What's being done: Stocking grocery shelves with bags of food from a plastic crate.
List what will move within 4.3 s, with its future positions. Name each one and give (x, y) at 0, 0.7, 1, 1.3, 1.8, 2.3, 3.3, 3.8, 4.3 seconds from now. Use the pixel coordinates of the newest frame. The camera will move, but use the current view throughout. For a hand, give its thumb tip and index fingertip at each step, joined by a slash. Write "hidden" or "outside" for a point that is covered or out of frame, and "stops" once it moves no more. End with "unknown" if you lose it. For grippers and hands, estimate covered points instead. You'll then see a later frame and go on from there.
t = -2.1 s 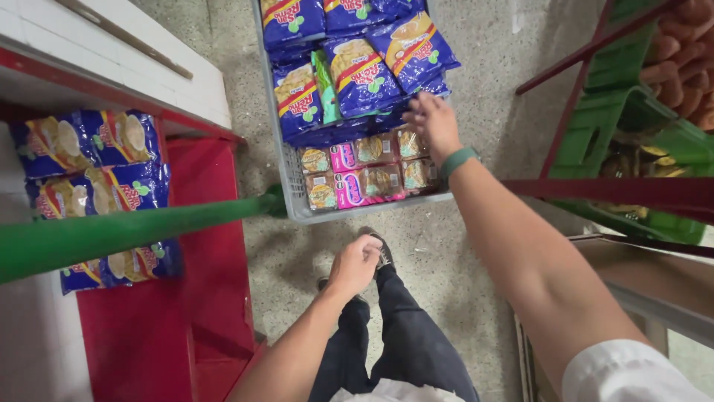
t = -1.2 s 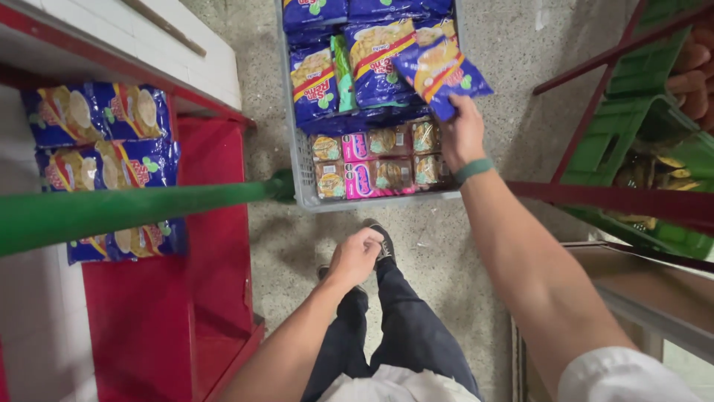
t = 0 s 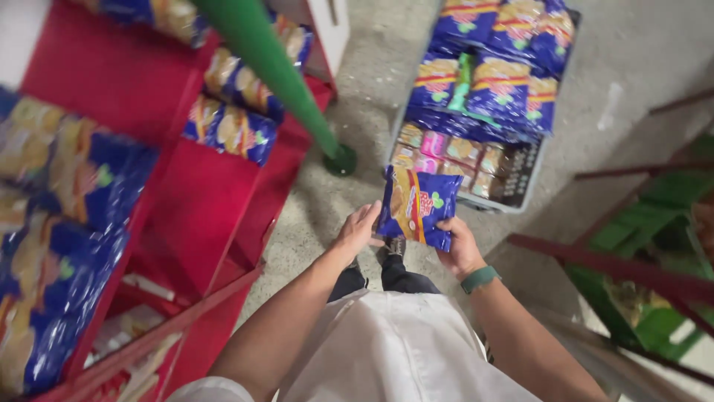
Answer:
blue San Remo angel hair pasta bag: (419, 208) (314, 251) (294, 283) (293, 300) (251, 363) outside (151, 357) (135, 396) (199, 365)
left hand: (380, 199)/(382, 209) (280, 252)/(285, 248) (261, 290)/(266, 286) (256, 315)/(263, 306) (207, 394)/(216, 374) outside outside/(128, 381) outside outside/(169, 400)
right hand: (433, 223)/(432, 213) (345, 252)/(339, 247) (322, 276)/(313, 273) (320, 283)/(308, 283) (241, 313)/(244, 330) (189, 380)/(172, 366) (164, 324)/(138, 290) (122, 328)/(133, 328) (180, 296)/(196, 295)

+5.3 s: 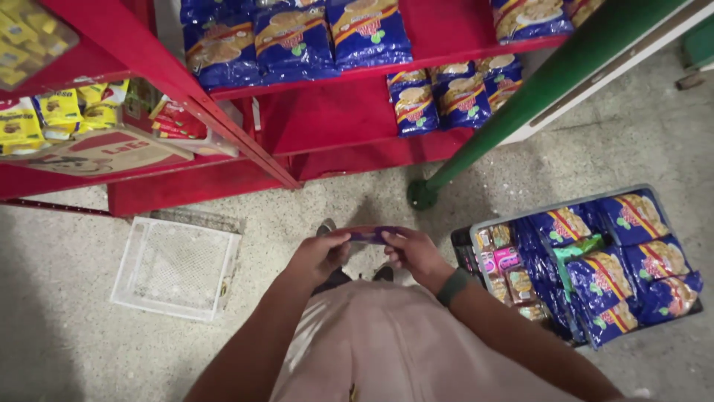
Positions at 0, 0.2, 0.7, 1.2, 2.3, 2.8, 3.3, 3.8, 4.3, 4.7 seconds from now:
blue San Remo angel hair pasta bag: (368, 234) (375, 232) (373, 218) (379, 218) (365, 183) (363, 105) (363, 66) (360, 22) outside outside
left hand: (350, 231)/(348, 236) (351, 238)/(351, 241) (348, 217)/(359, 238) (362, 220)/(373, 200) (353, 161)/(340, 155) (348, 84)/(338, 84) (353, 40)/(346, 42) (346, 5)/(343, 10) outside outside
right hand: (381, 230)/(381, 231) (384, 221)/(401, 206) (392, 215)/(394, 193) (399, 233)/(394, 196) (370, 164)/(369, 161) (374, 82)/(373, 85) (372, 42)/(372, 43) outside outside outside

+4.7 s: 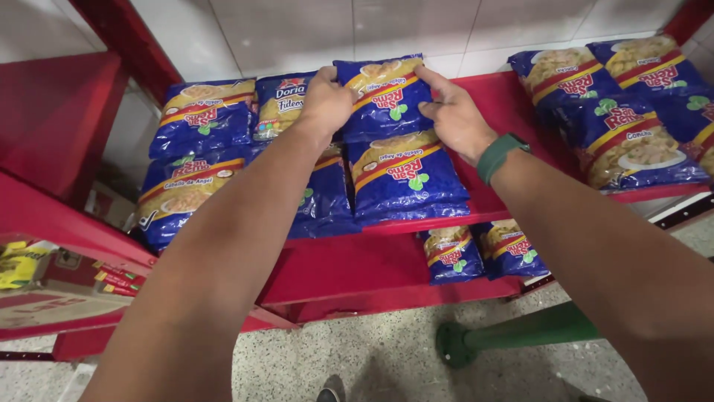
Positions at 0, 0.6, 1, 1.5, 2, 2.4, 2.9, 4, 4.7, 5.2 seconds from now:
left hand: (355, 94)/(346, 73) (339, 104)/(351, 59) (367, 102)/(371, 74) (361, 125)/(367, 90) (396, 153)/(399, 131) (404, 169)/(410, 150) (415, 191)/(427, 164) outside outside outside
right hand: (416, 104)/(414, 68) (411, 103)/(415, 71) (407, 106)/(413, 75) (418, 108)/(416, 85) (400, 145)/(396, 124) (423, 162)/(409, 155) (439, 178)/(423, 175) outside outside outside

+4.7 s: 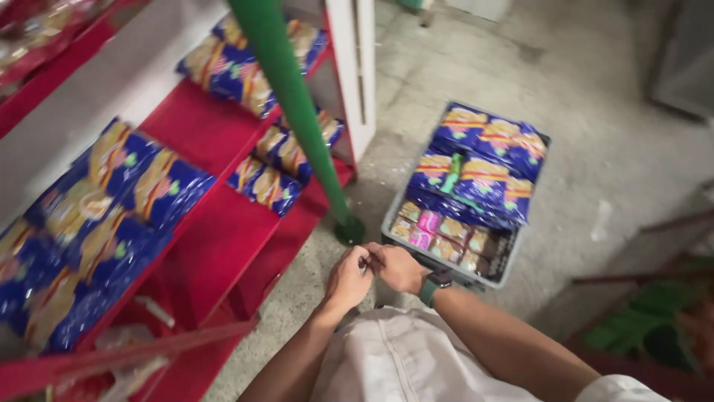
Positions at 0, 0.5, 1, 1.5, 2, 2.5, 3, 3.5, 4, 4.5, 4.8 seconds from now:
blue San Remo shell pasta bag: (482, 184) (482, 184) (482, 184) (482, 184) (482, 184) (478, 177) (486, 172) (463, 194) (455, 203) (459, 209) (467, 211)
left hand: (369, 267)/(367, 259) (374, 271)/(375, 265) (370, 278)/(373, 276) (427, 238)/(431, 239) (462, 200)/(453, 192) (464, 179)/(459, 183) (474, 156)/(470, 162) (469, 174)/(463, 186) (468, 186)/(460, 191) (477, 189)/(474, 195) (490, 186)/(487, 185)
right hand: (365, 259)/(366, 256) (397, 270)/(394, 266) (432, 280)/(427, 275) (490, 229)/(484, 230) (507, 189)/(509, 194) (506, 188)/(501, 193) (521, 169)/(518, 173) (492, 189)/(488, 189) (490, 201)/(486, 214) (486, 197)/(482, 203) (495, 178)/(471, 194)

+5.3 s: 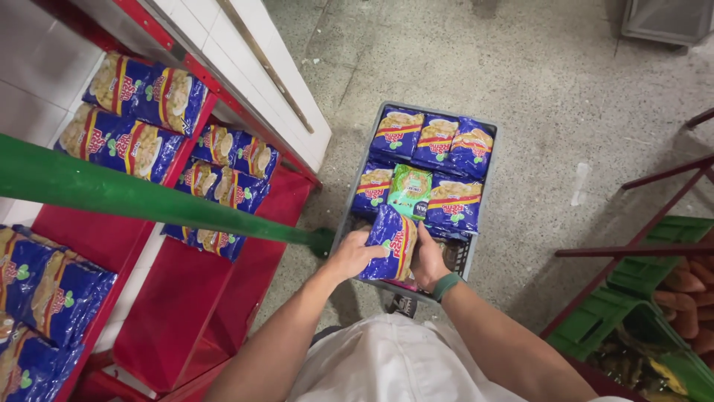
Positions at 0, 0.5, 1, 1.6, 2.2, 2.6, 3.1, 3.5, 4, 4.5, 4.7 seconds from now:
blue San Remo shell pasta bag: (389, 245) (382, 249) (357, 254) (322, 272) (296, 282) (276, 292) (242, 321) (213, 358) (196, 371) (175, 385) (174, 401)
left hand: (393, 253)/(383, 255) (374, 254)/(369, 253) (346, 258)/(343, 258) (303, 277)/(300, 274) (267, 276)/(265, 271) (243, 275)/(242, 277) (195, 313)/(198, 306) (155, 365)/(163, 347) (134, 401)/(161, 374) outside outside
right hand: (419, 219)/(394, 227) (413, 217)/(393, 226) (378, 224)/(377, 221) (325, 250)/(325, 258) (285, 273)/(289, 282) (256, 292)/(260, 304) (213, 329)/(220, 325) (183, 366)/(190, 362) (169, 382)/(173, 379) (135, 377)/(150, 366) outside

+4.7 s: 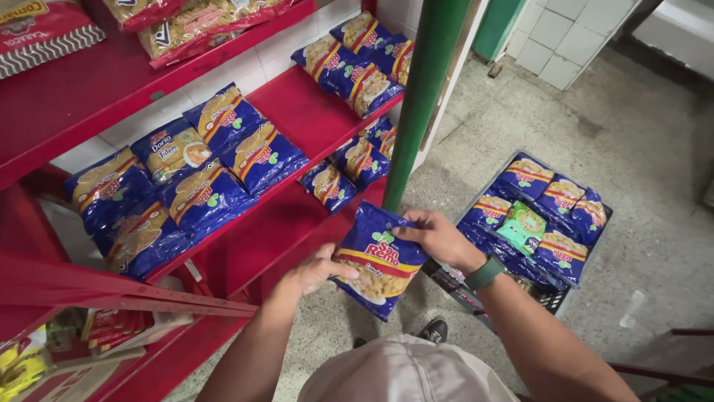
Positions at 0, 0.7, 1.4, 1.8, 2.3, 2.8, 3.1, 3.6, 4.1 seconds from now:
blue San Remo shell pasta bag: (377, 260) (379, 221) (365, 196) (333, 181) (321, 143) (350, 84) (351, 63) (357, 34) (354, 25)
left hand: (369, 273)/(367, 254) (348, 228)/(370, 224) (358, 191)/(365, 187) (332, 169)/(327, 172) (322, 133)/(316, 131) (354, 83)/(342, 77) (350, 64)/(342, 55) (356, 34)/(345, 33) (354, 22)/(342, 26)
right hand: (391, 233)/(396, 237) (383, 225)/(377, 219) (376, 221)/(376, 220) (337, 205)/(337, 210) (328, 162)/(328, 166) (358, 101)/(356, 104) (362, 85)/(363, 94) (349, 95)/(350, 77) (340, 103)/(339, 101)

